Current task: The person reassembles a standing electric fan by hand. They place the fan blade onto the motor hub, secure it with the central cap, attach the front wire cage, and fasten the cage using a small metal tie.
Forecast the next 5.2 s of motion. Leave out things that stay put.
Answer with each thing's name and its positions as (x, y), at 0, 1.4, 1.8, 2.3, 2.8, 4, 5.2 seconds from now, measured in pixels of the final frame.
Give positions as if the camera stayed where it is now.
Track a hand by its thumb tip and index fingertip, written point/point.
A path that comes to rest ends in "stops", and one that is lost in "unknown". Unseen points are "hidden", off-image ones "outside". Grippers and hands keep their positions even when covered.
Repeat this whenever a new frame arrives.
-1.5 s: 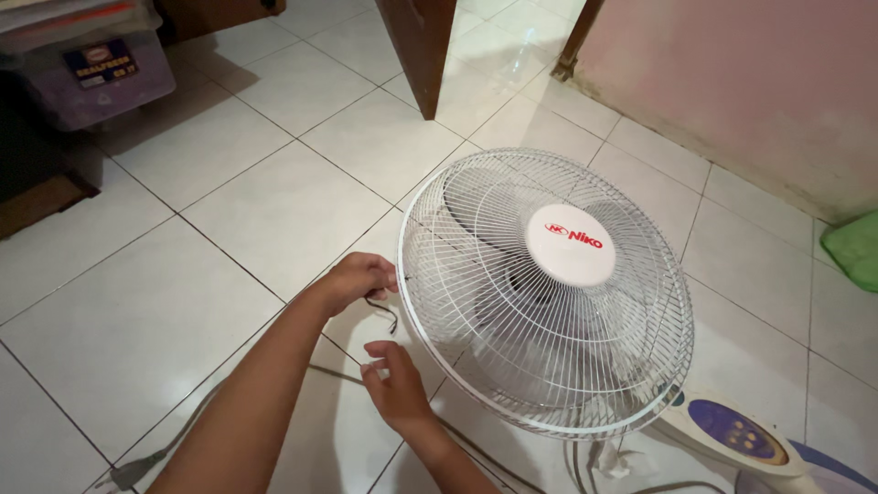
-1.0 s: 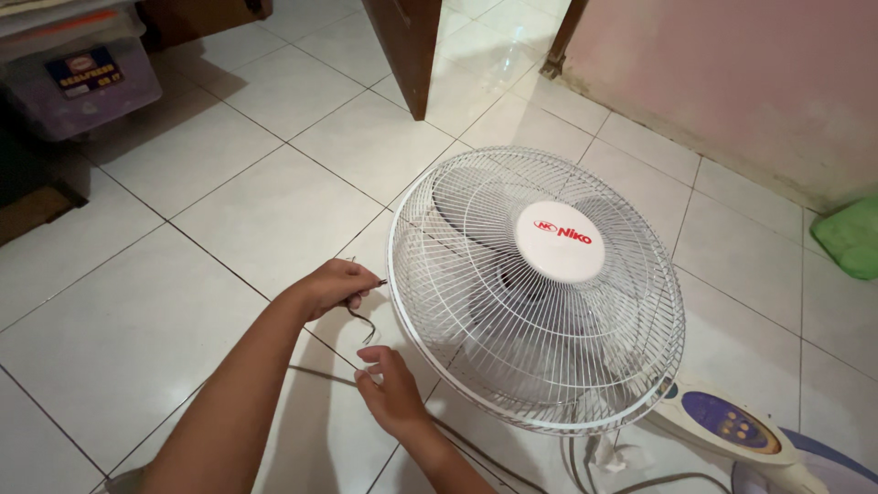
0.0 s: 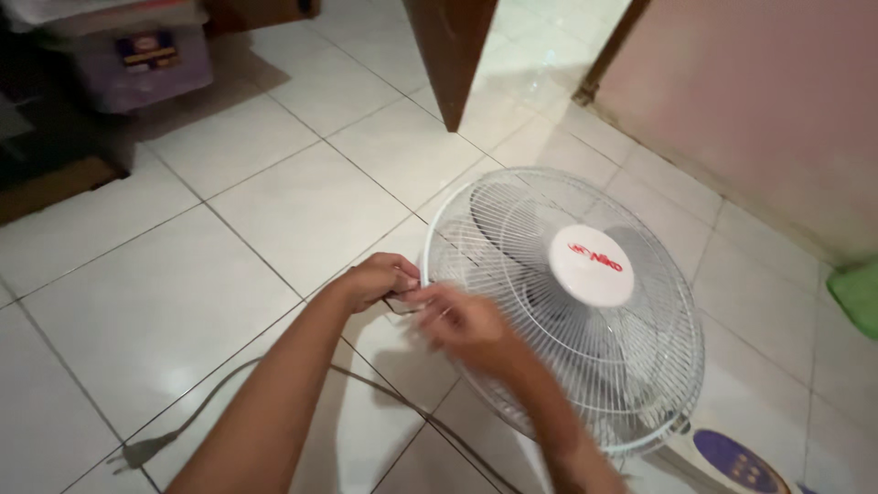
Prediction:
black twist tie: (395, 306) (410, 312) (408, 316) (424, 280) (441, 253) (439, 244) (423, 246)
left hand: (410, 281)/(418, 276) (431, 277)/(422, 273) (432, 276)/(423, 274) (422, 277)/(427, 279) (415, 259)/(425, 251) (432, 254)/(440, 248) (421, 252)/(421, 251)
right hand: (432, 331)/(411, 306) (452, 263)/(445, 258) (440, 261)/(447, 257) (449, 236)/(453, 232) (454, 231)/(457, 232) (456, 230)/(453, 235) (425, 261)/(424, 242)

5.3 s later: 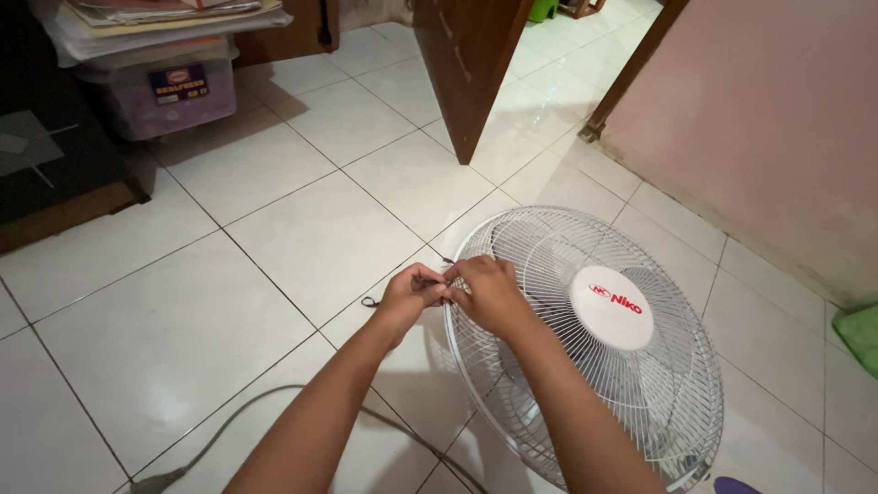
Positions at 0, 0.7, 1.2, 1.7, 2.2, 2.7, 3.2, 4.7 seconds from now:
black twist tie: (447, 283) (440, 285) (446, 290) (447, 298) (444, 298) (449, 300) (448, 298) (448, 292)
left hand: (440, 284)/(440, 281) (437, 296)/(423, 275) (442, 297)/(432, 283) (445, 311)/(434, 300) (430, 306)/(429, 307) (429, 322)/(427, 327) (421, 290)/(427, 296) (449, 288)/(433, 278)
right hand: (445, 294)/(449, 281) (444, 294)/(442, 291) (453, 292)/(454, 295) (457, 291)/(455, 295) (459, 287)/(460, 290) (467, 276)/(476, 278) (467, 278)/(472, 278) (449, 292)/(451, 282)

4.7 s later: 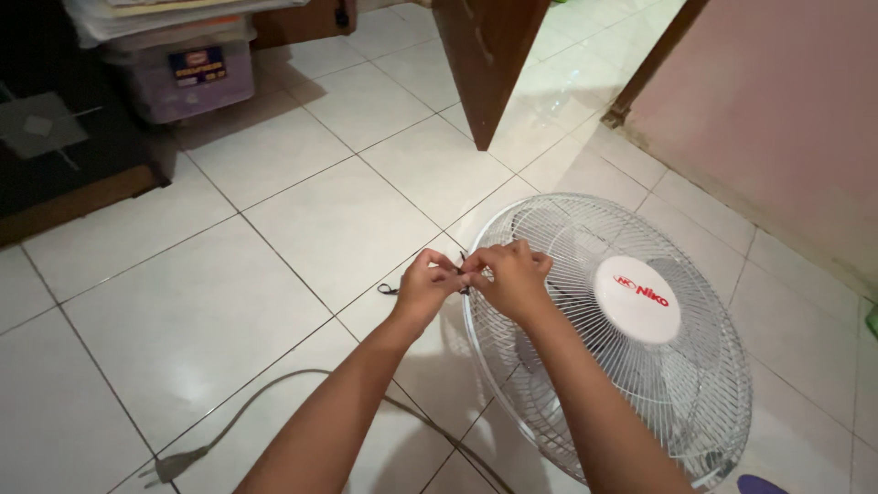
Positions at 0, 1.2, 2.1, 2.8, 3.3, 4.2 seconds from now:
left hand: (466, 278)/(449, 267) (463, 290)/(457, 272) (455, 289)/(444, 276) (459, 293)/(451, 288) (463, 298)/(455, 296) (461, 317)/(452, 316)

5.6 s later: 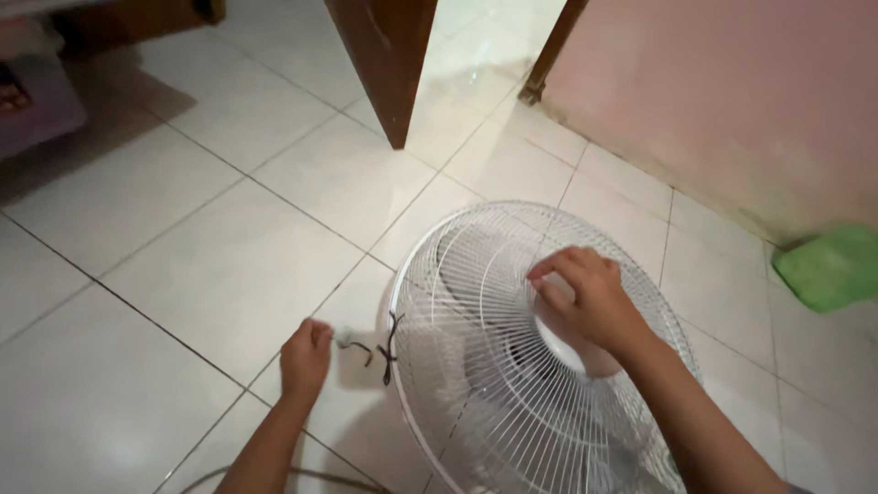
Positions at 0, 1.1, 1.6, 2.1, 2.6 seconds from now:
black twist tie: (357, 346) (561, 160) (566, 174) (522, 181) (527, 177)
left hand: (327, 333)/(323, 337) (513, 191)/(511, 194) (509, 205)/(508, 208) (481, 217)/(477, 217) (503, 218)/(497, 219)
right hand: (539, 294)/(533, 284) (539, 193)/(534, 200) (548, 185)/(545, 195) (528, 191)/(529, 196) (508, 196)/(509, 199)

